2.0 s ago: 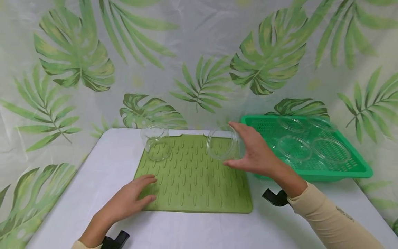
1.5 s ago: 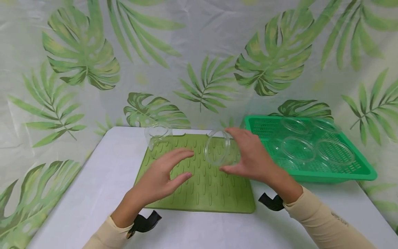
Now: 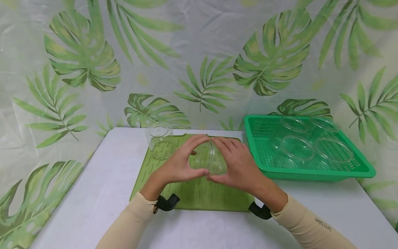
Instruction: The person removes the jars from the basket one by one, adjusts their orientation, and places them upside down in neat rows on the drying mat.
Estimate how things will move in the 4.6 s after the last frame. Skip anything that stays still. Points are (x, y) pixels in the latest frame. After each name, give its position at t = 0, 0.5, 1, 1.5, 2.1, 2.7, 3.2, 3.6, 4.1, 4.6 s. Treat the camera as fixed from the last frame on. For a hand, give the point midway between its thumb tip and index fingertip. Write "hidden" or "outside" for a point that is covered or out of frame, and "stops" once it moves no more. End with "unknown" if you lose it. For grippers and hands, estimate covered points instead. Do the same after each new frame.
clear plastic jar: (213, 158) (210, 161) (215, 160) (215, 153) (217, 150) (216, 153) (225, 157) (241, 158) (253, 156) (247, 151)
left hand: (213, 155) (209, 157) (204, 158) (198, 148) (199, 143) (199, 152) (190, 169) (170, 178) (159, 181) (159, 187)
right hand: (212, 158) (214, 161) (224, 162) (230, 152) (232, 147) (235, 147) (242, 151) (256, 154) (267, 155) (256, 147)

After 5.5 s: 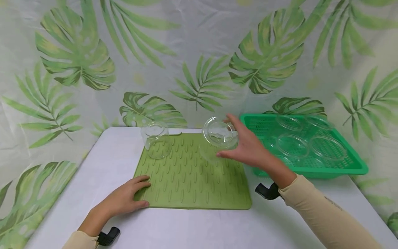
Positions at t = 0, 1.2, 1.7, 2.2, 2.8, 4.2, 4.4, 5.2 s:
clear plastic jar: (219, 139) (200, 133) (195, 138) (193, 139) (191, 141) stops
right hand: (223, 134) (203, 126) (197, 129) (197, 129) (196, 131) (194, 131) (194, 131) (198, 130)

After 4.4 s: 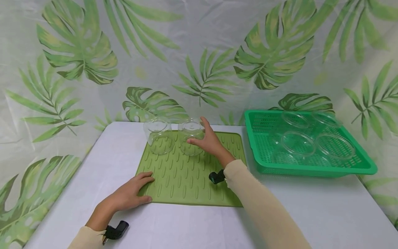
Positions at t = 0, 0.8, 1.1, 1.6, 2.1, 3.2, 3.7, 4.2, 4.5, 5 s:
clear plastic jar: (293, 150) (293, 150) (293, 150) (293, 150) (293, 150) (290, 149) (287, 149) (286, 150) (282, 149) (285, 140)
right hand: (197, 127) (201, 126) (218, 135) (266, 134) (288, 137) (290, 144) (291, 144) (292, 145) (287, 146) (293, 137)

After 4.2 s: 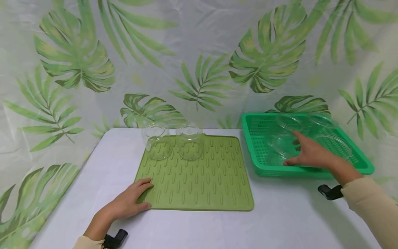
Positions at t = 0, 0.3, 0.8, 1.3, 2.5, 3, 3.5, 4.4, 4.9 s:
clear plastic jar: (283, 151) (279, 150) (281, 142) (287, 139) (285, 134) (279, 133) (263, 131) (235, 135) (223, 145)
right hand: (289, 147) (284, 147) (289, 139) (294, 134) (290, 129) (283, 129) (267, 128) (242, 132) (230, 143)

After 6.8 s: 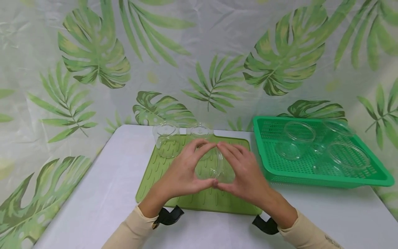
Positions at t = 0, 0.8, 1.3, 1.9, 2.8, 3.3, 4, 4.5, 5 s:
clear plastic jar: (217, 162) (221, 161) (230, 154) (231, 148) (246, 154) (264, 152) (260, 152) (253, 146) (248, 143)
left hand: (219, 161) (209, 158) (207, 146) (208, 143) (183, 167) (162, 181) (162, 189) stops
right hand: (217, 164) (231, 161) (246, 150) (247, 146) (262, 151) (276, 154) (268, 148) (263, 140) (255, 139)

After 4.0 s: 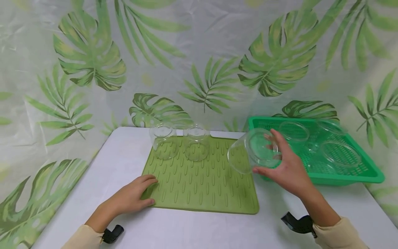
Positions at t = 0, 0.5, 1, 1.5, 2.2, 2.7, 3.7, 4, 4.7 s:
clear plastic jar: (254, 151) (248, 145) (243, 143) (235, 142) (228, 145) (227, 146) hidden hidden (226, 146)
right hand: (262, 148) (257, 140) (250, 139) (241, 135) (235, 137) (235, 139) unknown

